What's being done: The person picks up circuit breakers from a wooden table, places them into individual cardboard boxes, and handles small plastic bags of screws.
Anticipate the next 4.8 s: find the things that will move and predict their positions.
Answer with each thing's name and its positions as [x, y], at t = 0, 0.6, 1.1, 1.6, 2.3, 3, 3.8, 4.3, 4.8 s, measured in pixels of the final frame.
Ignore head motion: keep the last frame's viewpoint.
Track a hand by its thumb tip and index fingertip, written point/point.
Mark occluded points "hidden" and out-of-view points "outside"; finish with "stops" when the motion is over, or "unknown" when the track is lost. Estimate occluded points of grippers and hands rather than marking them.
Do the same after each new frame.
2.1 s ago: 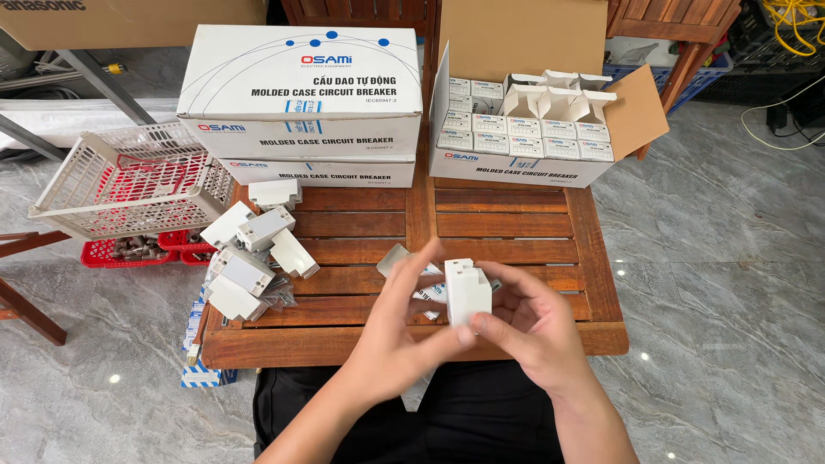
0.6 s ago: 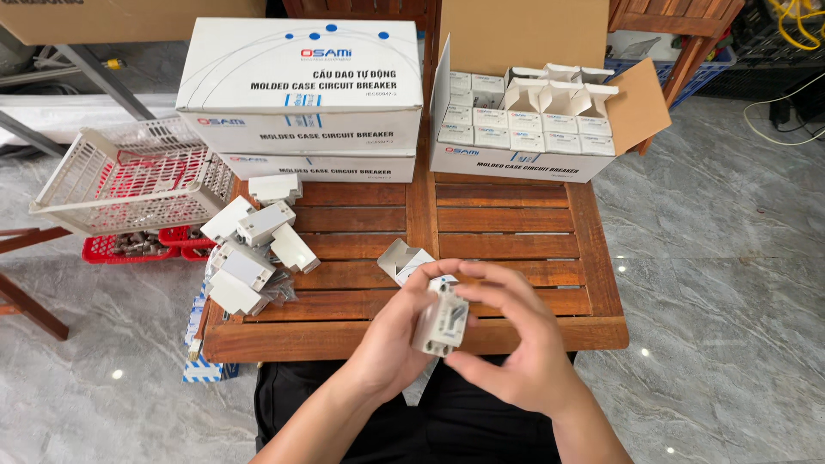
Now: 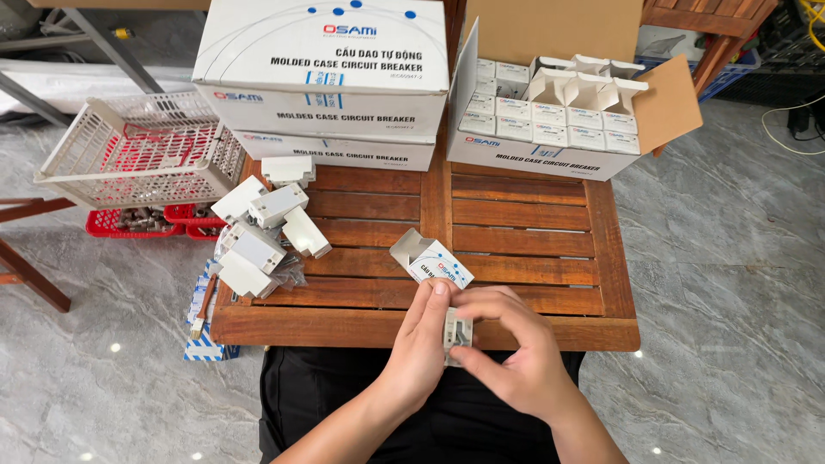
white circuit breaker: [456, 335] [456, 268] [421, 231] [452, 230] [443, 264] [448, 282] [440, 295] stops
small Osami cardboard box: [433, 262] [433, 262] [465, 279] [445, 275] [426, 271] [436, 276] [437, 293] stops
small plastic bag of screws: hidden [284, 271] [284, 271] [284, 271] [284, 271] [284, 271] [288, 270] [378, 305] [417, 333]
left hand: [441, 283]/[459, 305] [430, 269]/[426, 230] [428, 284]/[421, 272] [406, 261]/[406, 263] [388, 264]/[388, 273] [418, 302]/[398, 294] [274, 299]/[288, 303] [367, 303]/[374, 310] [418, 347]/[414, 344]
right hand: [452, 345]/[455, 318] [462, 297]/[475, 257] [424, 224]/[412, 210] [450, 227]/[448, 214] [438, 281]/[428, 256] [454, 297]/[442, 279] [445, 316]/[442, 308] [413, 351]/[410, 309] [429, 337]/[434, 312]

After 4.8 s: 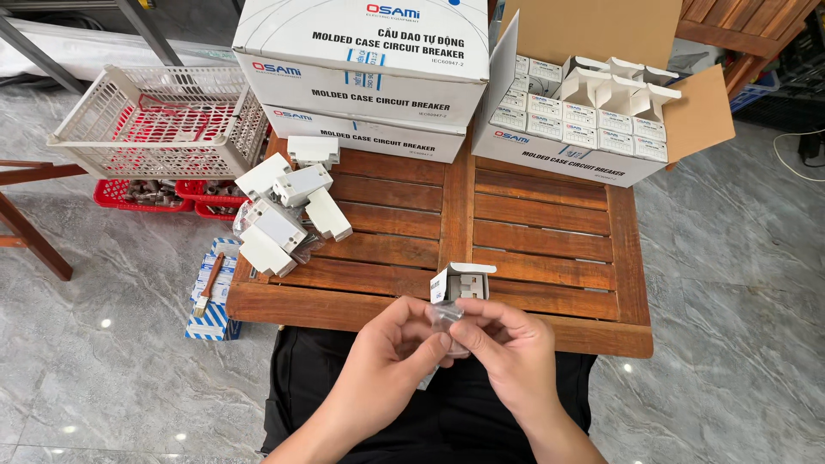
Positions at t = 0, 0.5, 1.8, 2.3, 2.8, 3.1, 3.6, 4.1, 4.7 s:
small Osami cardboard box: [464, 285] [464, 285] [464, 285] [463, 280] [467, 283] [462, 284] [456, 285] [486, 275] [566, 66]
small plastic bag of screws: [445, 322] [447, 319] [481, 308] [453, 283] hidden hidden hidden hidden hidden
left hand: [449, 336]/[443, 333] [447, 319]/[437, 292] [477, 311]/[483, 298] [444, 282]/[445, 268] [452, 290]/[455, 283] [451, 291]/[443, 281] [455, 303]/[465, 286] [478, 288]/[498, 246] [555, 66]/[574, 43]
right hand: [454, 328]/[459, 303] [460, 327]/[465, 302] [487, 319]/[486, 308] [467, 291]/[458, 280] [505, 279]/[494, 273] [478, 291]/[468, 267] [465, 300]/[473, 279] [531, 270]/[516, 251] [596, 90]/[607, 58]

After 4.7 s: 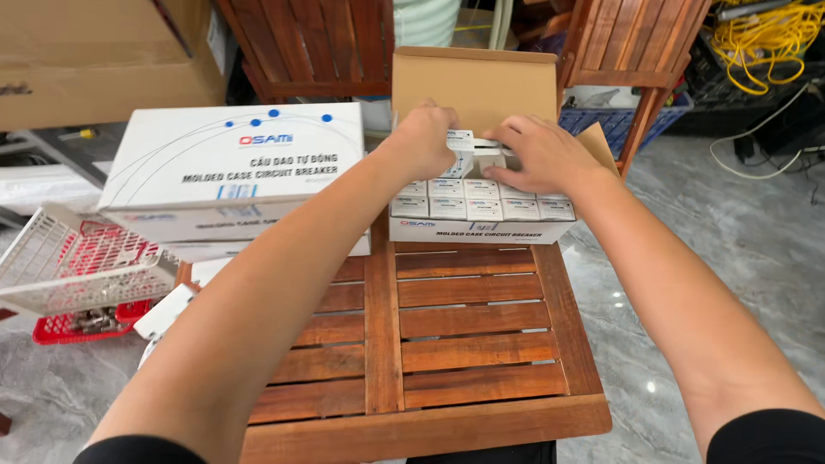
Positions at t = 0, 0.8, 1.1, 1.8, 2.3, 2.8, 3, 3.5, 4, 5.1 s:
small Osami cardboard box: [456, 152] [453, 163] hidden hidden hidden hidden [442, 200] stops
small Osami cardboard box: hidden [539, 143] [475, 355] stops
small Osami cardboard box: hidden hidden hidden hidden [509, 147] [470, 161] [366, 386] [303, 427] [349, 354] [349, 354]
small Osami cardboard box: hidden hidden hidden hidden hidden [506, 120] [424, 342] [378, 373] stops
small Osami cardboard box: hidden hidden hidden hidden [531, 155] [522, 172] [529, 191] [529, 173] [473, 220] [445, 289]
small Osami cardboard box: hidden hidden hidden hidden [548, 151] [539, 165] [537, 185] [535, 167] [485, 195] [477, 274]
small Osami cardboard box: hidden hidden hidden hidden [562, 159] [557, 152] [546, 192] [549, 172] [538, 211] [531, 308]
left hand: [442, 156]/[457, 132] [432, 171]/[440, 161] [478, 162]/[491, 128] [488, 147]/[496, 147] [505, 113]/[510, 116] [445, 109]/[477, 115] [363, 312]/[400, 319] [304, 380]/[325, 351] outside/[279, 447] [201, 432]/[155, 405]
right hand: [486, 172]/[490, 141] [563, 114]/[561, 110] [494, 287]/[472, 271] [541, 165]/[535, 149] [551, 127]/[547, 125] [577, 141]/[554, 119] [552, 168]/[541, 165] [557, 148]/[545, 138] [577, 152]/[555, 148] [576, 306]/[581, 308]

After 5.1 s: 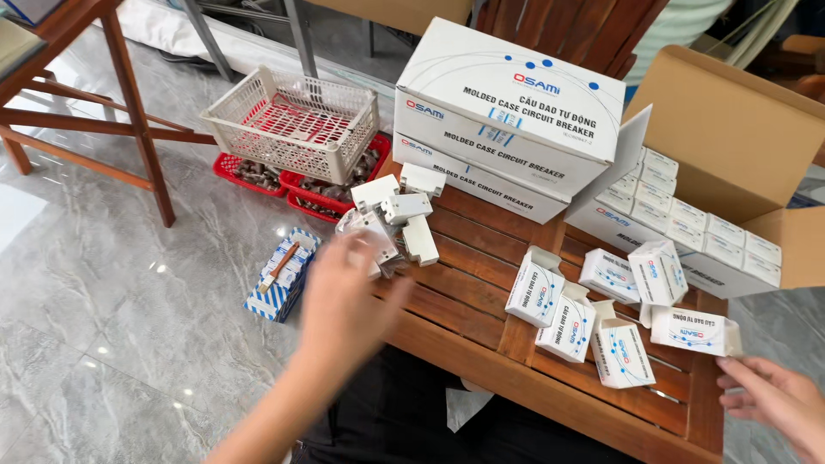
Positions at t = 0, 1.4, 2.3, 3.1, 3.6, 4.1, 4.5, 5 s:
white circuit breaker: [371, 237] [549, 324] [543, 343] [543, 349] [528, 333] [520, 333] [549, 347] [556, 337]
left hand: [404, 281]/[386, 243] [539, 331]/[548, 291] [567, 356]/[556, 309] [553, 381]/[562, 336] [551, 352]/[542, 306] [521, 320]/[533, 293] [549, 339]/[555, 313] [576, 383]/[569, 293]
right hand: [721, 358]/[719, 364] [543, 352]/[562, 302] [557, 357]/[575, 331] [600, 376]/[558, 324] [528, 371]/[568, 305] [544, 369]/[559, 336] [553, 368]/[576, 324] [559, 363]/[591, 312]

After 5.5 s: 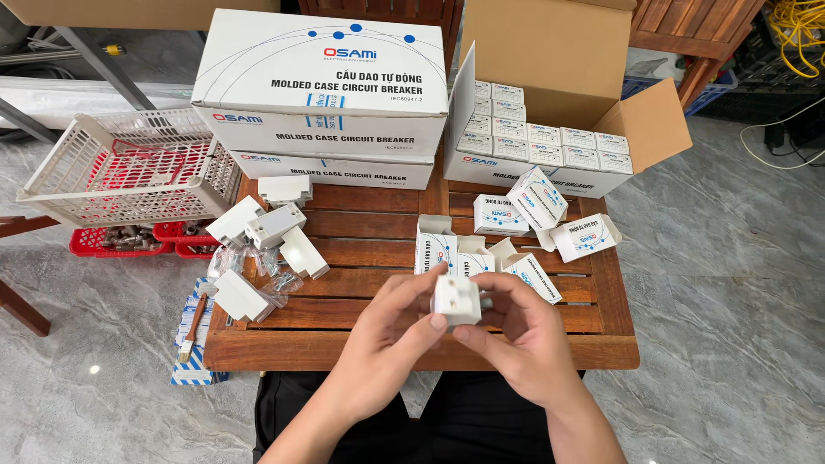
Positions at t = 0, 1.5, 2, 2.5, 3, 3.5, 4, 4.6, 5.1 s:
white circuit breaker: [458, 299] [442, 318] [454, 297] [529, 207] [458, 231] [455, 240] [434, 262] [410, 263] [418, 266]
small Osami cardboard box: [436, 247] [436, 247] [436, 247] [439, 246] [431, 258] [423, 270] [415, 262] [402, 263] [415, 268]
left hand: [439, 318]/[446, 267] [418, 301]/[455, 296] [430, 288]/[435, 273] [460, 269]/[426, 231] [451, 284]/[427, 238] [439, 301]/[420, 246] [434, 295]/[418, 248] [393, 298]/[377, 244] [270, 300]/[286, 301]
right hand: [457, 333]/[469, 286] [435, 351]/[449, 311] [446, 331]/[468, 286] [539, 216]/[520, 207] [475, 235]/[454, 223] [468, 253]/[464, 230] [446, 277]/[440, 257] [422, 284]/[420, 269] [401, 315]/[391, 305]

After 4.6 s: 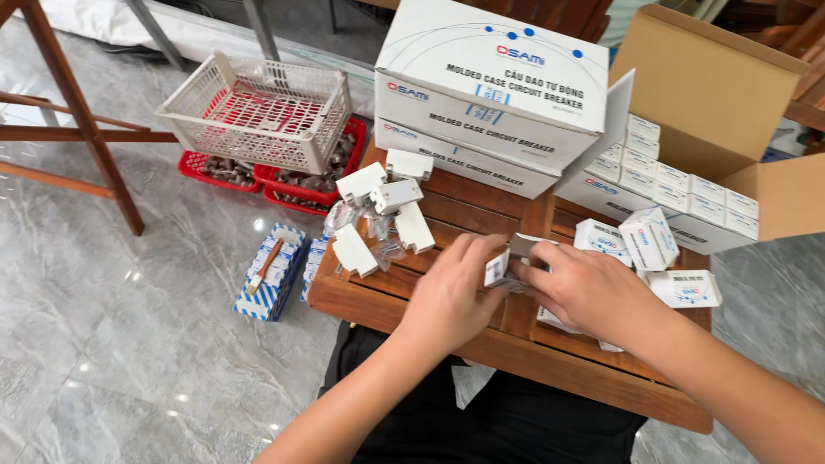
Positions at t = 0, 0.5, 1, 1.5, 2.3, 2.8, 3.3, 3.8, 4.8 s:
small plastic bag of screws: [389, 250] [381, 245] [490, 344] [502, 331] [516, 333] [523, 335] [516, 345] stops
left hand: [501, 296]/[503, 242] [381, 265]/[393, 269] [491, 325]/[494, 333] [509, 348]/[509, 321] [517, 341]/[521, 344] [523, 341]/[526, 338] [523, 347]/[523, 354] [523, 350]/[527, 336] [522, 351]/[523, 340]
right hand: [527, 291]/[528, 276] [523, 314]/[517, 303] [504, 348]/[495, 325] [511, 343]/[517, 332] [519, 339]/[528, 325] [518, 350]/[523, 329] [524, 348]/[526, 333] [524, 353]/[524, 340] [527, 355]/[528, 346]

